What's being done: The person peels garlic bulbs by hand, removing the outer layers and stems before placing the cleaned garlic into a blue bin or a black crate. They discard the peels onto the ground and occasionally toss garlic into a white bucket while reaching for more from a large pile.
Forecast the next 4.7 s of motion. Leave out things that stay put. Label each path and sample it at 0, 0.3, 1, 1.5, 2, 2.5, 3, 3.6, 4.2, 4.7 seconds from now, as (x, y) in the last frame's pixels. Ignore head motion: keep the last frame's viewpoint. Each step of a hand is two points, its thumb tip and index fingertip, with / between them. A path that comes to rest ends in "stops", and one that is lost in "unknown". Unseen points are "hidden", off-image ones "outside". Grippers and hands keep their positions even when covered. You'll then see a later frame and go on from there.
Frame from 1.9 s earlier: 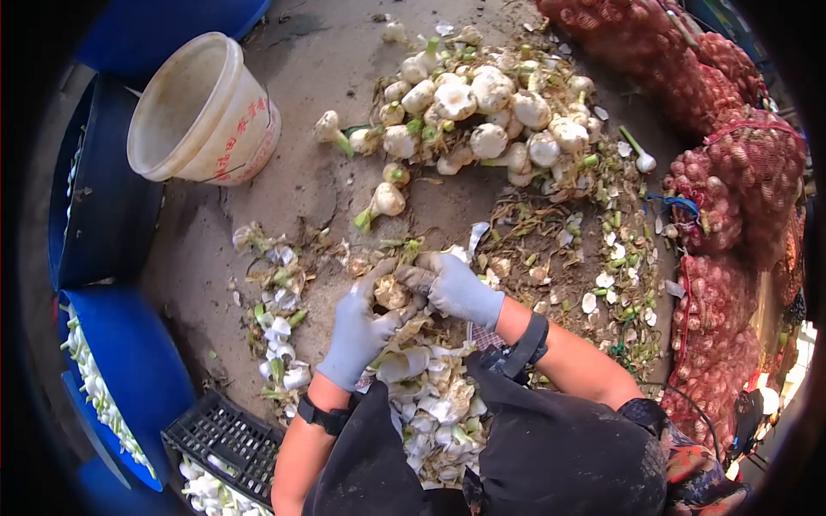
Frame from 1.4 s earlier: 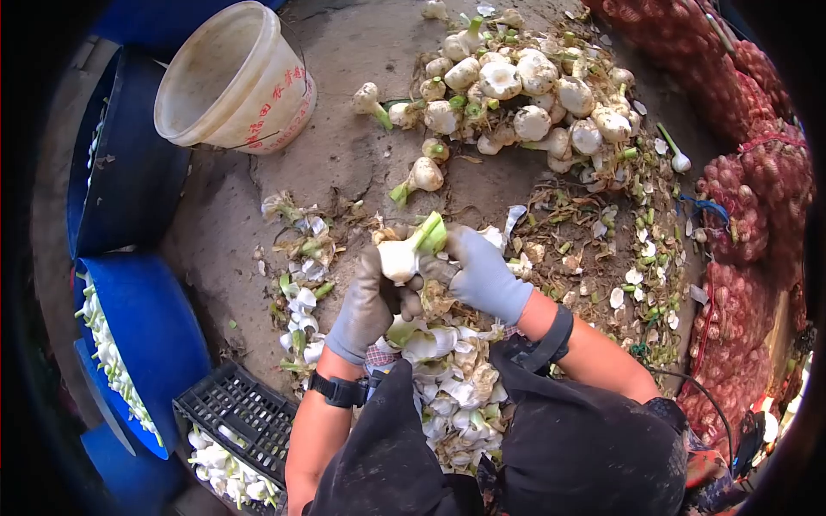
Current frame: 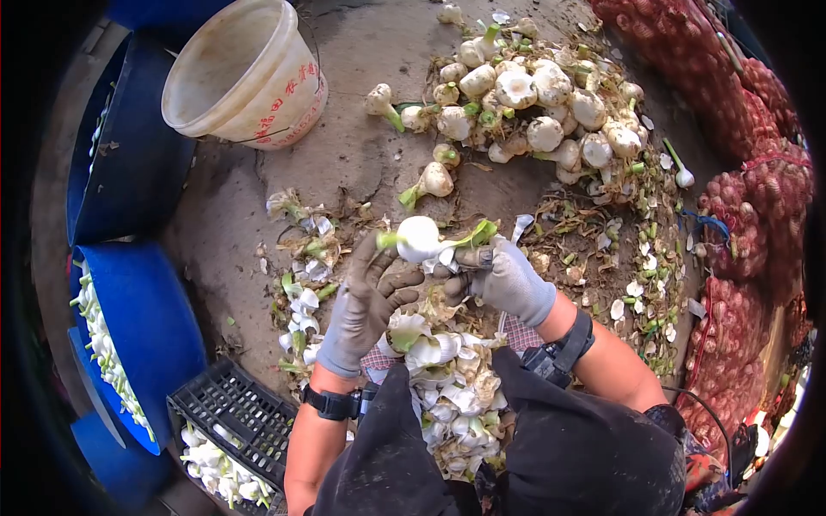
garlic bulb with green stem: (417, 239) (413, 247) (417, 259) (377, 268) (49, 155) hidden hidden hidden hidden hidden
garlic bulb with thick green stem: (436, 181) (436, 181) (436, 181) (436, 181) (412, 175) (424, 265) (408, 268) (401, 267) stops
left hand: (359, 288)/(380, 232) (422, 244)/(406, 226) (425, 250)/(397, 226) (345, 251)/(375, 236) (254, 173)/(286, 155) (439, 291)/(412, 234) (381, 260)/(410, 236) (410, 261)/(399, 233) (421, 290)/(404, 250) (396, 251)/(391, 235)
right hand: (458, 257)/(441, 257) (445, 292)/(434, 279) (454, 303)/(443, 292) (501, 283)/(497, 279) (410, 204)/(396, 189) (427, 245)/(427, 246) (443, 272)/(443, 258) (432, 282)/(422, 276) (421, 265)/(418, 243) (430, 266)/(424, 259)

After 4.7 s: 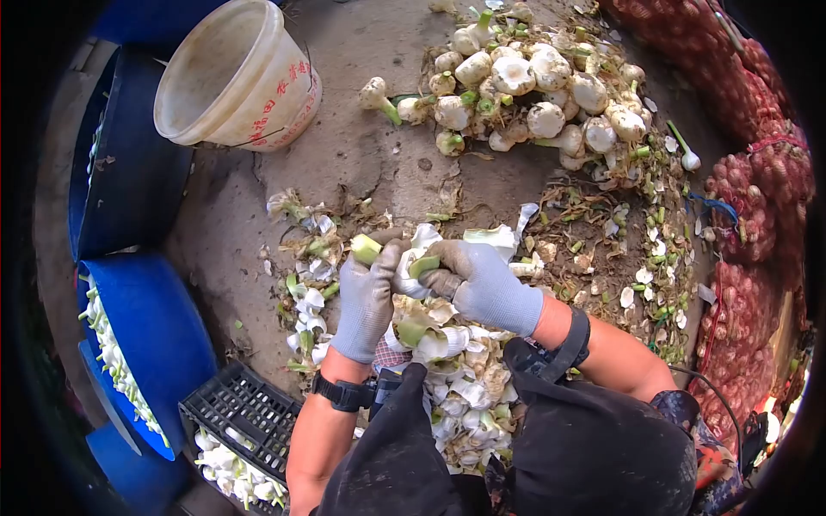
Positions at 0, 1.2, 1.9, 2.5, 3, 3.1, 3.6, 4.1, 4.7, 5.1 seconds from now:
small garlic bulb with green stem: (450, 142) (412, 244) (418, 259) (389, 252) (395, 269) (364, 246) (63, 129) hidden hidden hidden
white garlic bulb with stem: (413, 110) (413, 110) (413, 110) (413, 110) (413, 110) (413, 110) (412, 100) (382, 198) (432, 228) (411, 242)
small garlic bulb with long stem: (374, 93) (374, 93) (374, 93) (374, 93) (374, 93) (374, 93) (374, 93) (409, 121) (345, 189) (345, 189)
left hand: (396, 249)/(391, 232) (437, 262)/(417, 218) (432, 273)/(418, 234) (381, 261)/(383, 234) (366, 248)/(384, 236) (324, 235)/(346, 218) (191, 129)/(220, 109) (371, 199)/(354, 171) (450, 247)/(428, 207) (404, 245)/(411, 219)
right hand: (432, 262)/(426, 255) (444, 217)/(433, 223) (436, 244)/(429, 242) (417, 264)/(410, 257) (430, 281)/(436, 275) (456, 366)/(447, 357) (395, 118)/(389, 105) (384, 158)/(378, 139) (437, 209)/(443, 226) (436, 233)/(440, 227)

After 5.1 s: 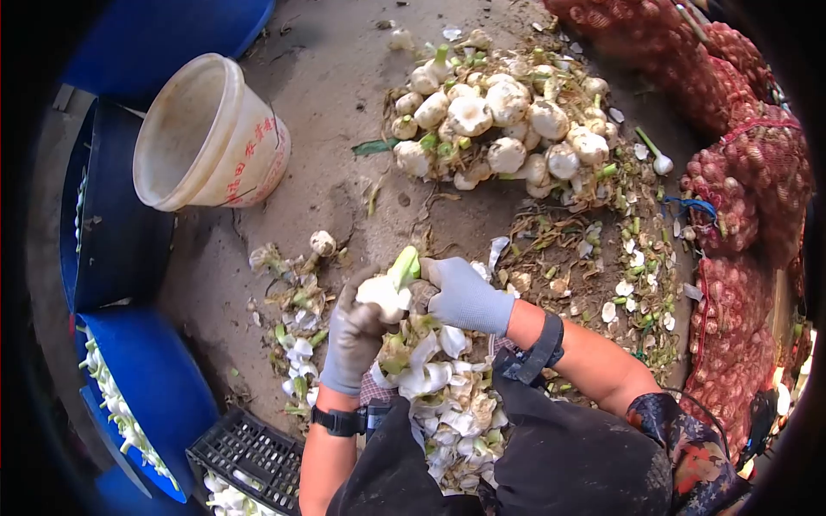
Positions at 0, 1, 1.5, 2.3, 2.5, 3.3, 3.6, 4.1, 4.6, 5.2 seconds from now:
white garlic bulb with stem: (382, 297) (340, 318) (206, 330) hidden hidden hidden hidden hidden hidden hidden
small garlic bulb with long stem: (323, 243) (323, 243) (323, 243) (385, 292) (387, 294) (402, 306) (388, 298) (371, 290) (356, 292) (87, 222)
left hand: (374, 303)/(381, 274) (311, 300)/(334, 288) (185, 344)/(193, 318) (402, 307)/(377, 269) (409, 310)/(383, 273) (417, 316)/(404, 283) (358, 290)/(399, 279) (368, 291)/(358, 266) (320, 291)/(339, 274) (83, 276)/(92, 235)
right hand: (405, 285)/(409, 278) (415, 287)/(412, 276) (363, 305)/(351, 294) (382, 277)/(396, 285) (393, 285)/(403, 298) (422, 292)/(428, 283) (425, 300)/(424, 284) (400, 315)/(395, 312) (461, 393)/(448, 390) (422, 260)/(402, 239)

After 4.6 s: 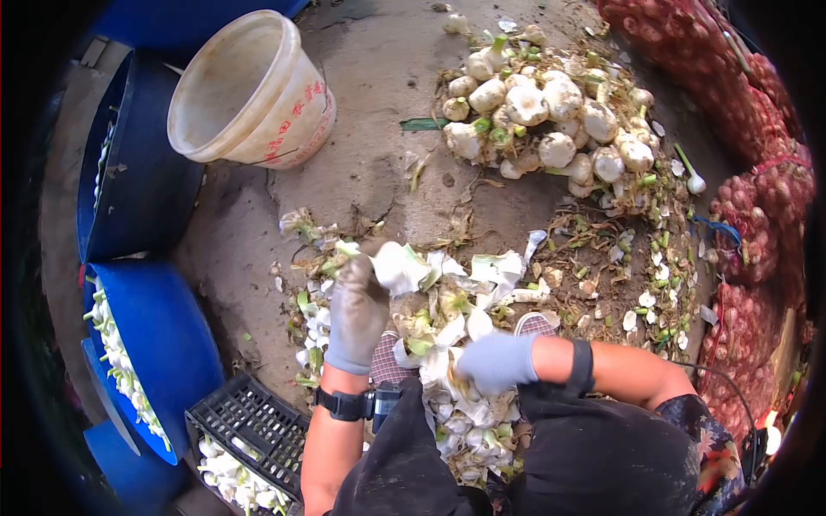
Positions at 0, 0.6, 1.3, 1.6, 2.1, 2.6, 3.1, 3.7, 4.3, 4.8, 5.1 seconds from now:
small garlic bulb with long stem: (394, 266) (113, 161) hidden hidden hidden hidden hidden hidden hidden hidden hidden
large white garlic bulb: hidden hidden (457, 244) (473, 280) (445, 272) (426, 269) (424, 285) (430, 286) (370, 288) (95, 306) hidden
small white garlic bulb: hidden hidden (444, 202) (444, 202) (444, 202) (444, 202) (444, 202) (444, 202) (444, 202) (444, 202) (458, 176)
left hand: (361, 258)/(382, 244) (101, 218)/(118, 175) (474, 256)/(458, 226) (485, 298)/(474, 254) (434, 277)/(439, 239) (404, 248)/(441, 252) (457, 300)/(434, 258) (447, 302)/(423, 242) (348, 264)/(370, 259) (95, 308)/(88, 301) (140, 311)/(137, 289)
right hand: (485, 381)/(472, 377) (471, 239)/(453, 216) (491, 229)/(479, 223) (485, 260)/(488, 278) (479, 278)/(481, 256) (459, 281)/(450, 271) (489, 251)/(488, 238) (460, 278)/(457, 267) (457, 296)/(474, 283) (462, 283)/(460, 275) (458, 210)/(450, 183)

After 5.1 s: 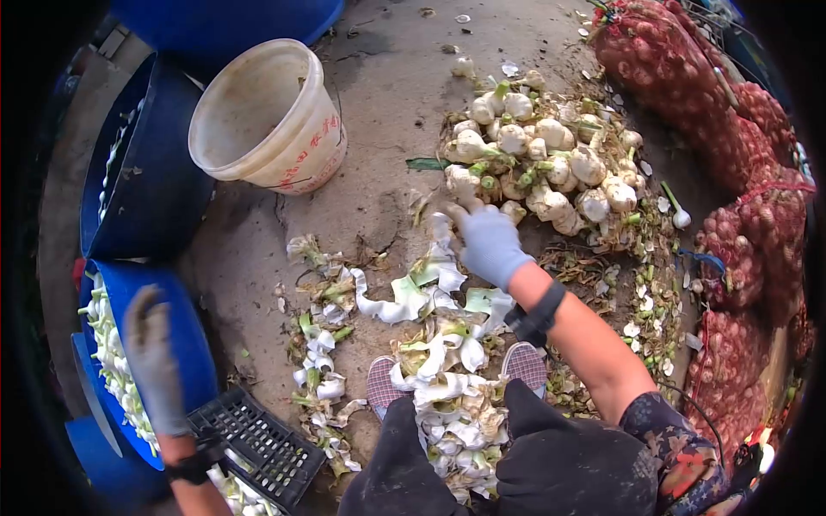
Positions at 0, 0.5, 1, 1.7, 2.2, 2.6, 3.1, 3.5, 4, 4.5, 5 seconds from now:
small white garlic bulb: (458, 214) (415, 291) (432, 301) (426, 305) (419, 300) (399, 299) (426, 320) (436, 339) (419, 327) (416, 338) (399, 324)
garlic bulb with dry stem: (503, 243) (503, 243) (503, 243) (503, 243) (503, 243) (503, 243) (436, 291) (443, 310) (432, 296) (439, 316) (412, 295)
left hand: (154, 313)/(151, 292) (430, 291)/(416, 271) (447, 321)/(435, 290) (424, 298)/(433, 288) (429, 303)/(428, 299) (381, 283)/(395, 273) (451, 298)/(438, 275) (455, 318)/(443, 287) (444, 305)/(426, 275) (431, 311)/(434, 298) (392, 289)/(408, 289)
right hand: (458, 245)/(451, 221) (459, 277)/(466, 238) (459, 296)/(454, 303) (448, 311)/(445, 290) (459, 321)/(448, 306) (481, 350)/(466, 331) (465, 294)/(459, 275) (463, 300)/(460, 308) (462, 303)/(452, 296) (483, 316)/(478, 305) (470, 308)/(458, 293)

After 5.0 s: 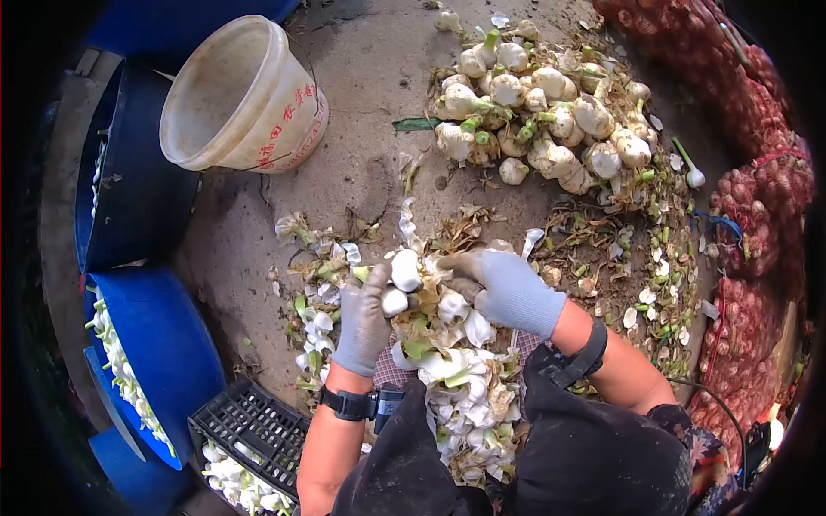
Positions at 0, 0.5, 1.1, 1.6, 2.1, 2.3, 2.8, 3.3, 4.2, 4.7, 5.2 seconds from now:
large garlic bulb with thick stem: (551, 159) (551, 159) (437, 287) (417, 279) (421, 290) (364, 277) (79, 384) hidden hidden hidden hidden
round garlic bulb with green stem: (454, 141) (454, 141) (454, 141) (454, 141) (454, 141) (454, 141) (454, 141) (404, 268) (411, 278) (420, 289) (340, 266)
left hand: (380, 265)/(399, 263) (223, 214)/(245, 174) (460, 307)/(437, 255) (427, 295)/(420, 246) (407, 277)/(418, 267) (325, 265)/(362, 248) (97, 399)/(91, 338) (414, 281)/(396, 242) (417, 287)/(417, 249) (434, 292)/(415, 259) (306, 272)/(327, 249)
right hand: (470, 281)/(455, 264) (486, 157)/(489, 132) (453, 267)/(460, 280) (451, 279)/(445, 271) (460, 288)/(456, 274) (486, 349)/(478, 346) (415, 183)/(415, 152) (412, 249)/(409, 255) (440, 277)/(434, 264) (443, 304)/(435, 297) (482, 393)/(476, 382)

